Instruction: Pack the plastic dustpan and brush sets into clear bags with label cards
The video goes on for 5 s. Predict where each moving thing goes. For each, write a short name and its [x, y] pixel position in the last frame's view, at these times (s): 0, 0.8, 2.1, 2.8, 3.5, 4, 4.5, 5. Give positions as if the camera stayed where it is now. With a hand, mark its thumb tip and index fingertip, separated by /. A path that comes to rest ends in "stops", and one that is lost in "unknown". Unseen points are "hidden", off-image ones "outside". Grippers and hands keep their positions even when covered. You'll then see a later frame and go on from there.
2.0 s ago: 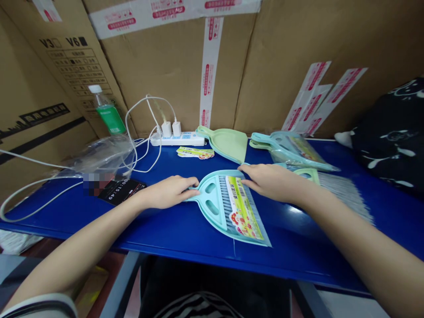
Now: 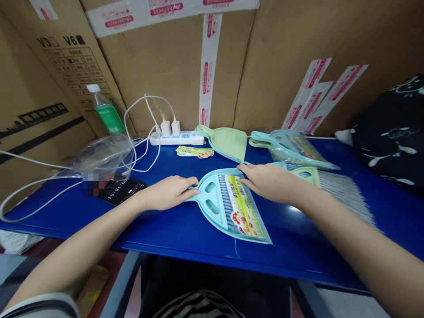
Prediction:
right hand: [242, 177]/[239, 173] [242, 179]/[239, 174] [239, 168]/[241, 178] [231, 174]/[239, 182] stops

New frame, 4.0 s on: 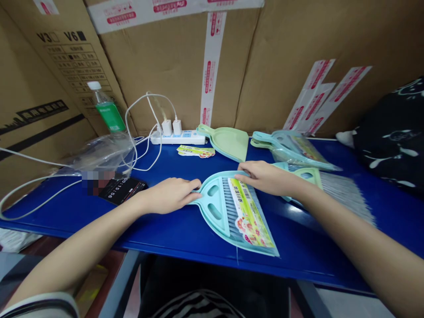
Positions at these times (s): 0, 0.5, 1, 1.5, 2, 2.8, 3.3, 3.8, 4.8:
right hand: [233, 175]/[243, 182] [233, 176]/[242, 181] [234, 176]/[243, 182] [234, 176]/[242, 182] [234, 175]/[240, 182] [234, 176]/[242, 183] [231, 181]/[238, 183] [235, 191]/[224, 177] [236, 182]/[222, 172]

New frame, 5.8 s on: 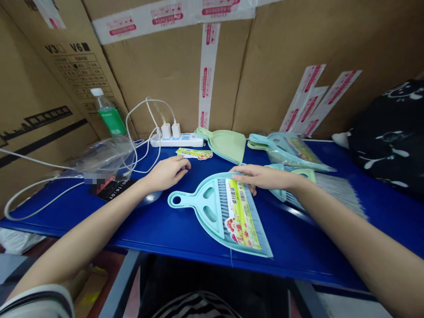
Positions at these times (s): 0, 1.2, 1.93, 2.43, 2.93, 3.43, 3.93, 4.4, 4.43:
clear plastic bag: [104, 158] [104, 158] [104, 158] [96, 161] [94, 163] [92, 166] [94, 165] stops
left hand: [184, 170]/[187, 172] [190, 171]/[196, 166] [147, 150]/[147, 153] [127, 155]/[126, 151] unknown

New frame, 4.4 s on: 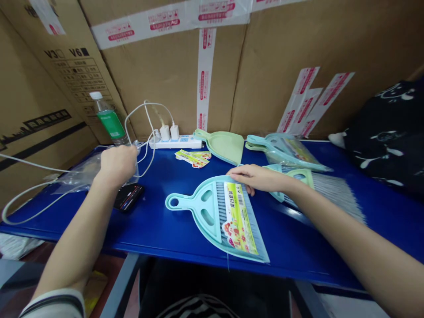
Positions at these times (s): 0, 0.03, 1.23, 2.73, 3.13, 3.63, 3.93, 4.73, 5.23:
light blue dustpan and brush set: [221, 214] [221, 214] [234, 213] [230, 201] [224, 206] [222, 205] [222, 205] [220, 202] [215, 204]
colorful label card: [238, 219] [238, 219] [252, 218] [244, 208] [238, 213] [234, 213] [234, 211] [235, 209] [230, 211]
clear plastic bag: [94, 168] [95, 167] [175, 173] [177, 180] [179, 188] [182, 186] [178, 190] [183, 197] [182, 201]
left hand: [129, 160]/[132, 160] [132, 161]/[135, 161] [183, 189]/[186, 198] [178, 181]/[175, 186] [185, 186]/[180, 192] [193, 185]/[188, 193] [164, 166]/[165, 168] [175, 174]/[179, 173] [172, 176]/[179, 176]
right hand: [226, 178]/[230, 186] [226, 178]/[230, 186] [232, 176]/[241, 185] [237, 165]/[242, 175] [231, 167]/[238, 178] [229, 169]/[235, 179] [230, 169]/[237, 179] [229, 168]/[236, 178] [222, 174]/[231, 180]

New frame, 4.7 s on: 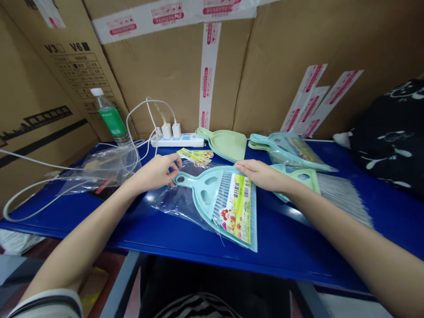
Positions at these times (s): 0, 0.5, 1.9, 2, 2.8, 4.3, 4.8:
light blue dustpan and brush set: [223, 201] [218, 203] [214, 196] [214, 196] [214, 195] [211, 189] [207, 186]
colorful label card: [238, 208] [233, 211] [227, 205] [227, 204] [228, 204] [231, 199] [234, 192]
clear plastic bag: [187, 196] [186, 200] [190, 198] [190, 198] [190, 198] [195, 197] [213, 200]
left hand: [177, 173]/[181, 171] [174, 174]/[181, 174] [168, 172]/[173, 173] [167, 171]/[173, 174] [167, 174]/[173, 176] [166, 172]/[170, 175] [161, 171]/[167, 174]
right hand: [232, 167]/[239, 177] [226, 173]/[234, 179] [232, 158]/[223, 169] [231, 160]/[223, 168] [234, 161]/[225, 165] [230, 182]/[221, 165] [232, 180]/[233, 164]

